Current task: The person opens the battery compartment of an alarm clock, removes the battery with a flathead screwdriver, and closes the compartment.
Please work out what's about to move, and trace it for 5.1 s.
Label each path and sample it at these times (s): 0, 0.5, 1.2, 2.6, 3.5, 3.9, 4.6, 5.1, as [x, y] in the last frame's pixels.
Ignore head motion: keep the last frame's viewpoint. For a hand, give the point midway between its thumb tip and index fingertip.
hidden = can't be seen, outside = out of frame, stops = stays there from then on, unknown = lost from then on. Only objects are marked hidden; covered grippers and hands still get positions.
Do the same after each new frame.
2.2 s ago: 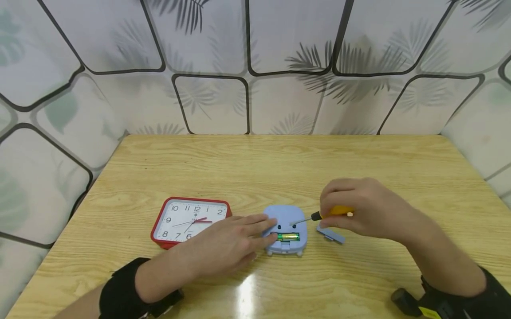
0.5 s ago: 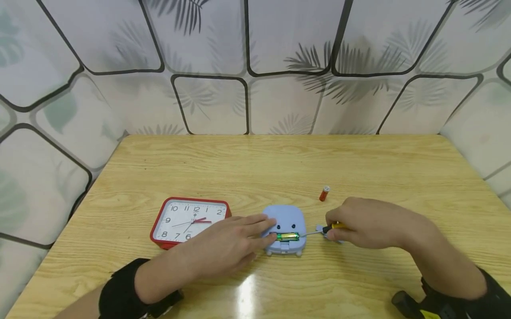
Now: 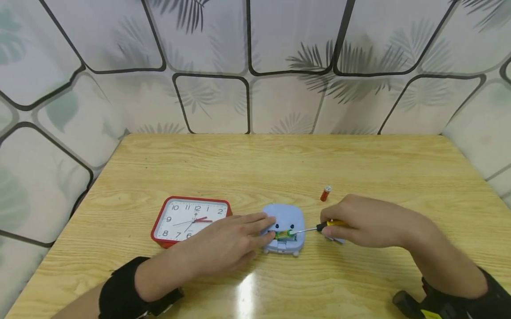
yellow-handled flathead screwdriver: [327, 226] [315, 226] [334, 224] [332, 199] [354, 185] [354, 195] stops
right hand: [327, 236] [311, 237] [333, 236] [322, 203] [350, 186] [351, 195] [347, 189] [312, 209]

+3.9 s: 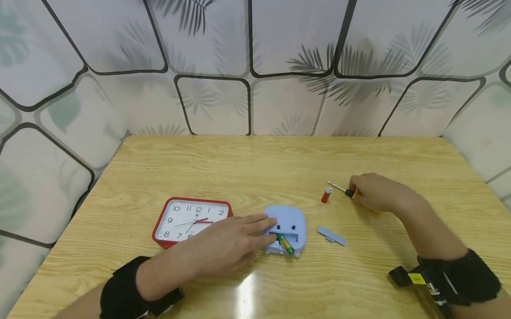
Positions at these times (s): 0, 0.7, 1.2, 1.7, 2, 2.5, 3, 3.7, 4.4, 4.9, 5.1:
green and gold battery: [286, 245] [286, 245] [286, 245] [286, 245] [286, 243] [287, 243] [292, 235] [324, 187] [332, 182] stops
right hand: [351, 196] [347, 190] [313, 210] [288, 255] [287, 254] [282, 249] [288, 239] [322, 193] [329, 179] stops

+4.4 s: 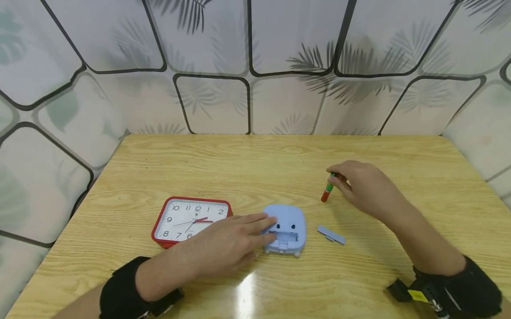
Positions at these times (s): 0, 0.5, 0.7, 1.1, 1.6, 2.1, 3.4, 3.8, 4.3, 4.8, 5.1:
green and gold battery: [332, 182] [333, 182] [332, 182] [332, 183] [332, 183] [332, 183] [338, 192] stops
right hand: [328, 179] [329, 180] [329, 181] [330, 181] [330, 181] [329, 182] [335, 192] [334, 190] [330, 212] [329, 239] [330, 235]

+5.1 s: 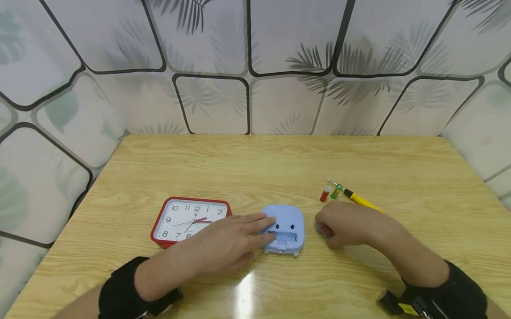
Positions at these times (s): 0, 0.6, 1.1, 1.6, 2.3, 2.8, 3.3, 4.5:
light blue battery cover: [323, 231] [320, 224] [292, 235] [276, 240] [276, 240] [276, 241] [276, 242] [292, 229]
light blue alarm clock: [283, 229] [282, 230] [279, 233] [278, 233] [279, 233] [279, 232] [279, 233] [282, 217]
left hand: [265, 244] [264, 245] [260, 245] [259, 245] [261, 241] [262, 250] [262, 251] [266, 218]
right hand: [329, 235] [323, 228] [296, 240] [283, 243] [283, 244] [284, 249] [284, 251] [293, 234]

